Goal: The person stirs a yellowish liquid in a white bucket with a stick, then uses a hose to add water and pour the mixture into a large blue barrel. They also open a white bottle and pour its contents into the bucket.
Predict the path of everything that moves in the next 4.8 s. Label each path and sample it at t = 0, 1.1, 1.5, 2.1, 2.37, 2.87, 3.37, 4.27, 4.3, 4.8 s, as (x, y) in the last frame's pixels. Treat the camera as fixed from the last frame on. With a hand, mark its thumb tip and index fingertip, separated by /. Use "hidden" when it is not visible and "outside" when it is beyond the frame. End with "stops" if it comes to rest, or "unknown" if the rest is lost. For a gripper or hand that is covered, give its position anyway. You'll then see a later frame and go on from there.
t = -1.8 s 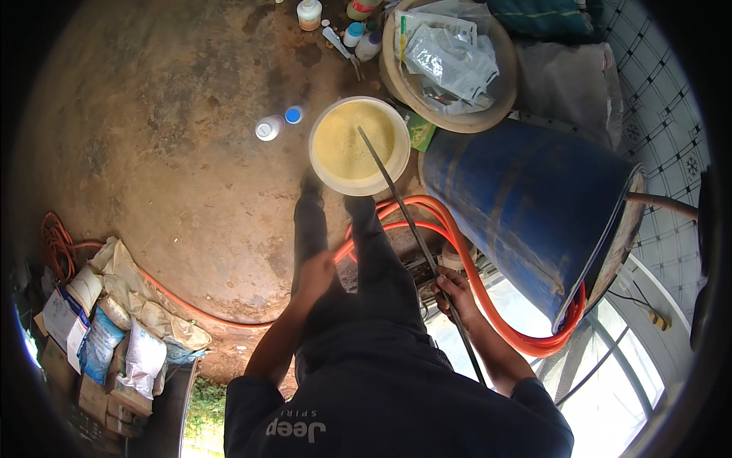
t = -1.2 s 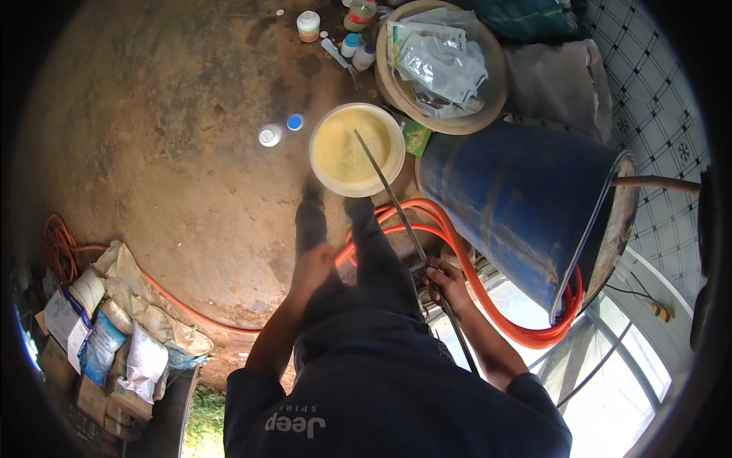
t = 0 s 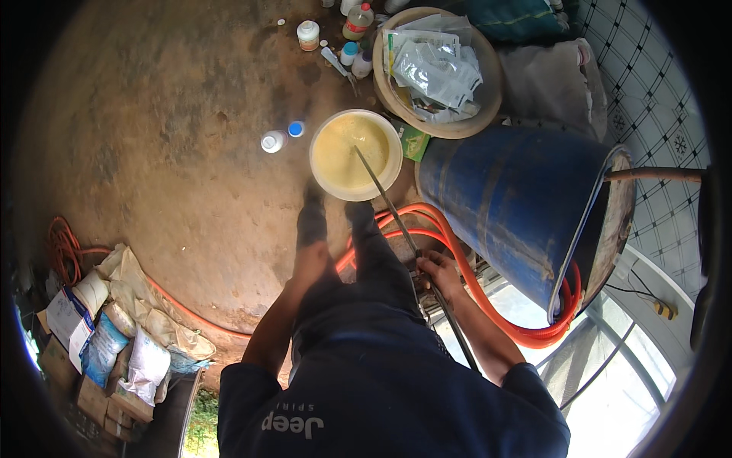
long thin stirring stick: (413, 246) (504, 232) (533, 194) (501, 160) (500, 164) (506, 166) stops
white plastic bucket: (356, 156) (356, 156) (356, 156) (356, 156) (356, 156) (356, 156) (356, 156) (351, 151) (349, 149) (344, 142)
left hand: (323, 252)/(325, 245) (332, 238)/(334, 234) (328, 241)/(329, 235) (316, 247)/(315, 241) (316, 250)/(317, 245) (319, 257)/(318, 251) (309, 214)/(307, 213) (316, 135)/(323, 137) (317, 133)/(323, 135) (321, 167)/(325, 160)
right hand: (419, 261)/(415, 260) (498, 234)/(495, 230) (513, 172)/(510, 180) (491, 145)/(484, 148) (490, 155)/(483, 154) (425, 196)/(419, 196) (383, 248)/(386, 245) (392, 251)/(394, 248) (391, 250)/(393, 246) (373, 152)/(372, 133)

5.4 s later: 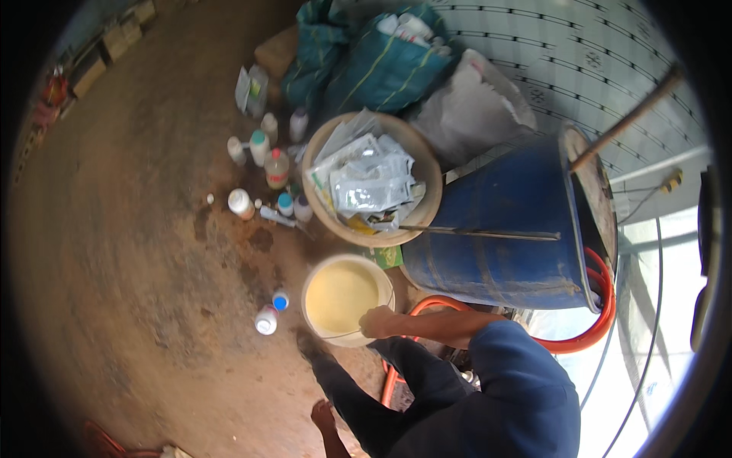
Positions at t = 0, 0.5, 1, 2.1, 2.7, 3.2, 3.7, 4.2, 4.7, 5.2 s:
white plastic bucket: (347, 300) (416, 360) outside (660, 369) (677, 341) (677, 322) (673, 315) (672, 309) stops
left hand: (324, 402)/(322, 399) (315, 359)/(318, 358) (344, 355)/(349, 350) (389, 370)/(379, 375) (385, 394)/(368, 402) (392, 416)/(368, 428) (434, 447)/outside outside outside outside
right hand: (365, 335)/(368, 330) (423, 375)/(427, 368) outside unknown

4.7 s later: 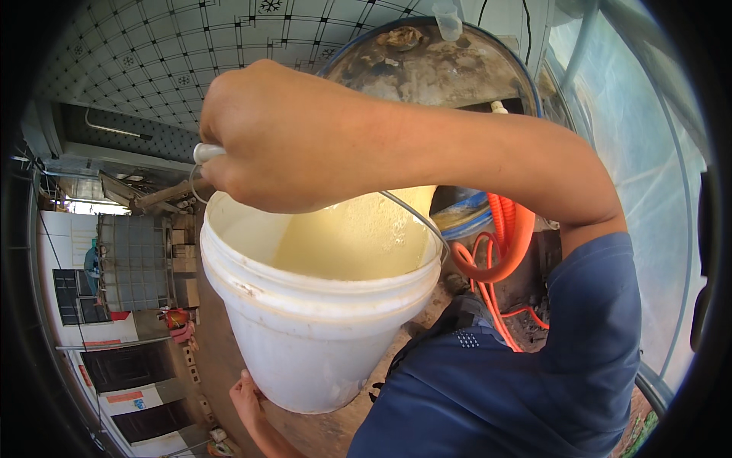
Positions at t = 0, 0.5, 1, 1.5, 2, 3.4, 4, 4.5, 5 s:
white plastic bucket: (318, 300) (317, 294) (316, 287) (310, 284) (296, 293) (247, 213) (284, 258) (323, 328) (280, 393)
left hand: (241, 369)/(254, 386) (230, 368)/(244, 386) (219, 365)/(231, 380) (206, 356)/(219, 370) (191, 346)/(202, 358) (110, 279)/(118, 300) (262, 348)/(263, 345) (331, 364)/(330, 361) (300, 393)/(299, 389)
right hand: (237, 172)/(260, 170) (234, 154)/(268, 151) (243, 134)/(271, 135) (238, 129)/(266, 131) (230, 165)/(256, 173) (349, 222)/(348, 194) (326, 398)/(305, 385) (303, 401)/(289, 397) (284, 390)/(279, 382)

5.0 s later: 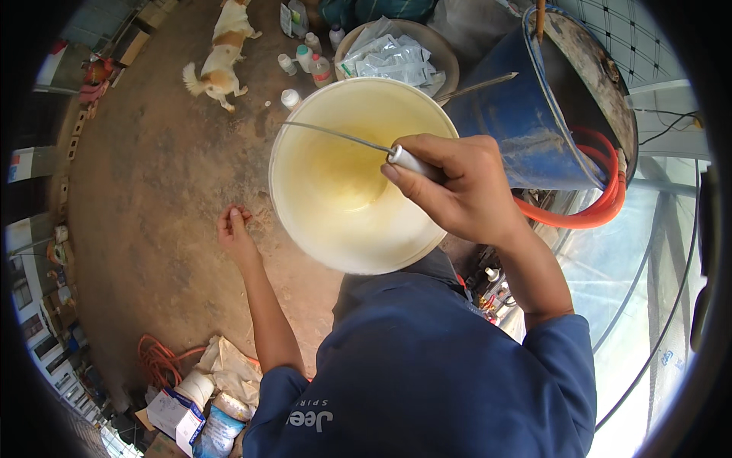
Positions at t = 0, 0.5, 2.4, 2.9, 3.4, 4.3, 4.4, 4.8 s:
white plastic bucket: (364, 175) (382, 181) (396, 189) (397, 192) (378, 190) (386, 195) (384, 196) (373, 200)
thick orange hose with white valve nozzle: (600, 213) (600, 213) (618, 270) (569, 331) (485, 301) (496, 279) (491, 280) (478, 277)
left hand: (237, 210)/(237, 203) (360, 162)/(377, 140) (394, 186)/(383, 173) (401, 191)/(394, 183) (385, 201)/(380, 193) (373, 214)/(370, 208) (364, 215)/(359, 209) (376, 215)/(372, 209)
right hand: (394, 174)/(394, 152) (398, 187)/(397, 169) (640, 207)/(639, 206) (592, 297)/(601, 283) (502, 273)/(508, 261) (501, 245)/(501, 234) (493, 243)/(493, 233) (492, 244)/(494, 232)

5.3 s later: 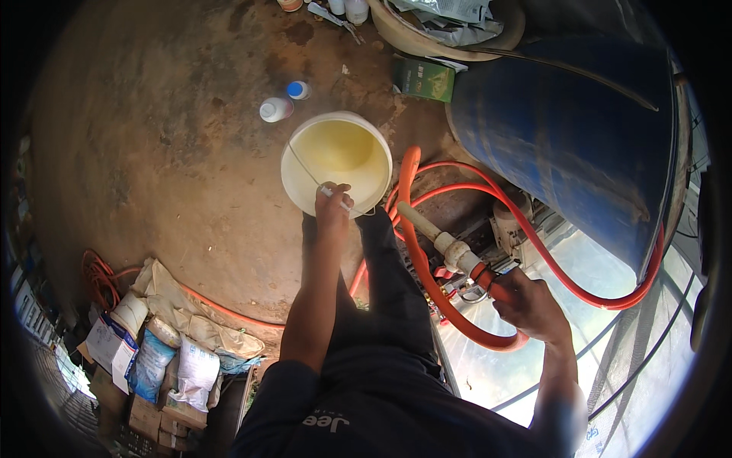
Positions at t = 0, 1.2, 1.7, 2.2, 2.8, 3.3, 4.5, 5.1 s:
white plastic bucket: (336, 164) (321, 155) stops
thick orange hose with white valve nozzle: (469, 330) (398, 338) (398, 331) (394, 328) (409, 321) (412, 313) (373, 294) (395, 277)
left hand: (339, 191)/(332, 184) (363, 230)/(374, 235) (362, 223)/(376, 230) (356, 222)/(371, 228) (373, 216)/(386, 224) (362, 225)/(367, 235) (325, 248)/(329, 253) (361, 244)/(357, 230)
right hand: (498, 305)/(504, 287) (396, 275)/(405, 254) (388, 274)/(396, 253) (391, 272)/(398, 243) (404, 252)/(406, 226) (407, 239)/(407, 215) (355, 199)/(357, 175) (389, 154)/(387, 132)

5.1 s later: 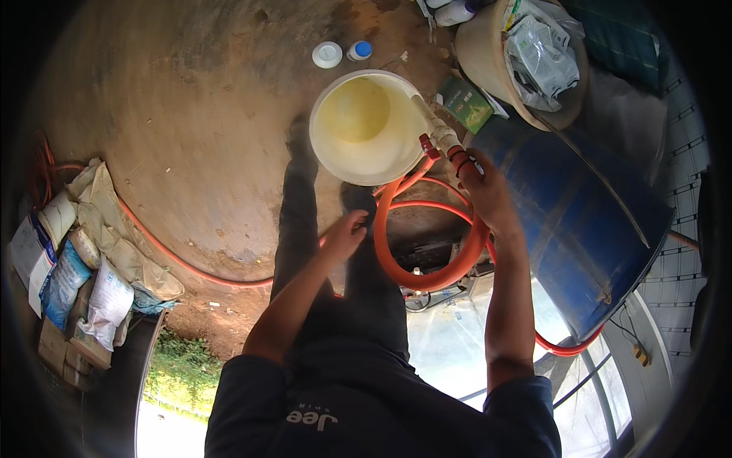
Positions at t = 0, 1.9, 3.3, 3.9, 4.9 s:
white plastic bucket: (367, 127) (367, 127) (375, 124) (401, 128) (361, 134)
thick orange hose with white valve nozzle: (421, 282) (420, 282) (416, 298) (416, 301) (398, 294)
left hand: (361, 230)/(362, 215) (388, 271)/(400, 263) (320, 128)/(317, 109) (341, 142)/(336, 124) (312, 163)/(305, 149)
right hand: (466, 173)/(466, 151) (410, 191)/(403, 178) (453, 245)/(454, 224) (465, 251)/(472, 231) (402, 246)/(408, 214)

